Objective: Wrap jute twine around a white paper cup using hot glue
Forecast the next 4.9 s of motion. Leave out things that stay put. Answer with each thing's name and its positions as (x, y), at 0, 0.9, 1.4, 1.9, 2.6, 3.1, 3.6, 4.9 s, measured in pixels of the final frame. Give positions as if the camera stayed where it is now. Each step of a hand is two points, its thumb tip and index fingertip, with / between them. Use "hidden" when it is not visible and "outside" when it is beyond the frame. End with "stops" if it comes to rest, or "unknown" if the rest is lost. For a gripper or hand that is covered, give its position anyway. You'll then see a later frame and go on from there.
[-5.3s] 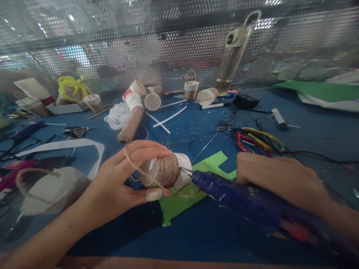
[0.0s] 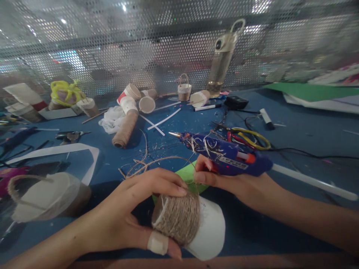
twine-wrapped white paper cup: (190, 222) (183, 197) (180, 184) (174, 177) (166, 162) (160, 164) stops
blue hot glue gun: (229, 155) (229, 144) (246, 150) (258, 181) (258, 184) (255, 196) (251, 209) (252, 203)
jute twine strand: (171, 158) (171, 148) (170, 149) (188, 175) (137, 161) (133, 157) (139, 157) (141, 160)
left hand: (177, 261)/(189, 198) (167, 179)/(180, 175) (173, 199)/(173, 161) (166, 191)/(174, 167) (153, 180)/(155, 142) (150, 184)/(151, 144) (153, 183)/(158, 156) (147, 178)/(160, 161)
right hand: (189, 176)/(211, 176) (195, 157)/(203, 163) (200, 166)/(218, 170) (204, 200)/(220, 195) (224, 173)/(236, 181) unknown

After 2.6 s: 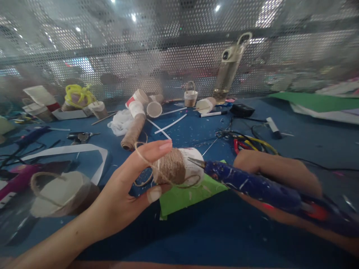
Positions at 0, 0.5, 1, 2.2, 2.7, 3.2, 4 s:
blue hot glue gun: (269, 193) (266, 205) (263, 218) (264, 212) (264, 213) (263, 217) (261, 223)
left hand: (164, 183)/(169, 147) (161, 187)/(165, 149) (163, 186)/(171, 160) (158, 181)/(173, 165) (154, 182)/(172, 167) (154, 183)/(173, 172) (154, 178)/(170, 165)

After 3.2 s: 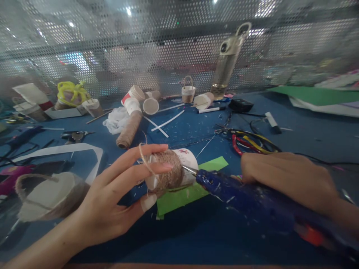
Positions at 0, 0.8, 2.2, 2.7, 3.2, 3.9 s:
twine-wrapped white paper cup: (172, 170) (171, 166) (172, 168) (169, 165) (172, 172) (179, 179)
blue hot glue gun: (262, 215) (260, 222) (263, 204) (261, 198) (259, 167) (266, 207)
jute twine strand: (146, 163) (147, 160) (149, 161) (147, 162) (152, 160) (157, 158)
left hand: (149, 182)/(168, 170) (149, 177)/(164, 164) (155, 185)/(169, 185) (147, 179)/(166, 182) (151, 186)/(168, 187) (169, 171)/(168, 161)

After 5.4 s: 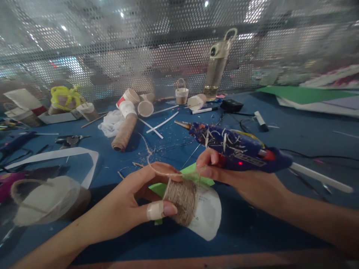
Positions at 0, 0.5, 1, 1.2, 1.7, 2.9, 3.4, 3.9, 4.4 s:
twine-wrapped white paper cup: (192, 205) (194, 207) (194, 207) (194, 206) (193, 208) (175, 189) (167, 173) (162, 167) (164, 167)
blue hot glue gun: (241, 149) (233, 154) (233, 158) (233, 159) (230, 165) (260, 195) (244, 180) hidden hidden
jute twine strand: (165, 174) (160, 172) (160, 172) (159, 173) (158, 177) (156, 175) (145, 165) (139, 166) (142, 179)
left hand: (174, 207)/(182, 183) (174, 219)/(182, 189) (176, 228)/(181, 198) (177, 230)/(184, 200) (172, 232)/(182, 204) (160, 199)/(176, 166) (152, 187)/(158, 154) (148, 187)/(150, 149) (145, 186)/(154, 156)
right hand: (194, 172)/(212, 170) (188, 182)/(209, 176) (187, 186)/(203, 179) (189, 187)/(206, 179) (191, 181)/(208, 181) (214, 220)/(230, 207) (215, 175)/(233, 181) unknown

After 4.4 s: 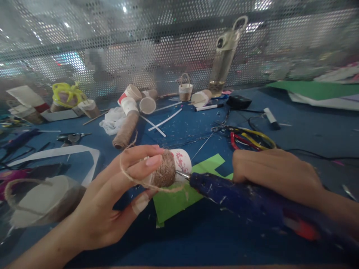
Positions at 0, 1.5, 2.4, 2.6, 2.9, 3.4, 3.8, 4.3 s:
blue hot glue gun: hidden (258, 216) (258, 210) (252, 222) (255, 217) (258, 204) (258, 215) (261, 198)
jute twine strand: (143, 183) (141, 176) (144, 171) (143, 169) (144, 169) (143, 174) (141, 172) (141, 177)
left hand: (146, 188)/(156, 158) (147, 189)/(158, 156) (145, 189)/(153, 150) (144, 184)/(153, 149) (144, 186)/(153, 150) (145, 189)/(157, 153) (145, 190)/(155, 155) (147, 196)/(156, 157)

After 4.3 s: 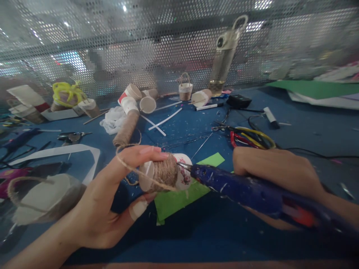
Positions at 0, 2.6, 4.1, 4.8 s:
twine-wrapped white paper cup: (166, 173) (194, 197) (194, 184) (195, 183)
blue hot glue gun: (259, 195) (247, 160) (241, 150) (245, 152)
jute twine strand: (141, 174) (173, 148) (175, 137) (177, 134)
left hand: (147, 194)/(156, 154) (178, 218)/(187, 179) (152, 176)/(167, 149) (161, 186)/(168, 153)
right hand: (230, 177)/(248, 188) (196, 174)/(206, 173) (200, 176)/(213, 169) (201, 178)/(212, 167)

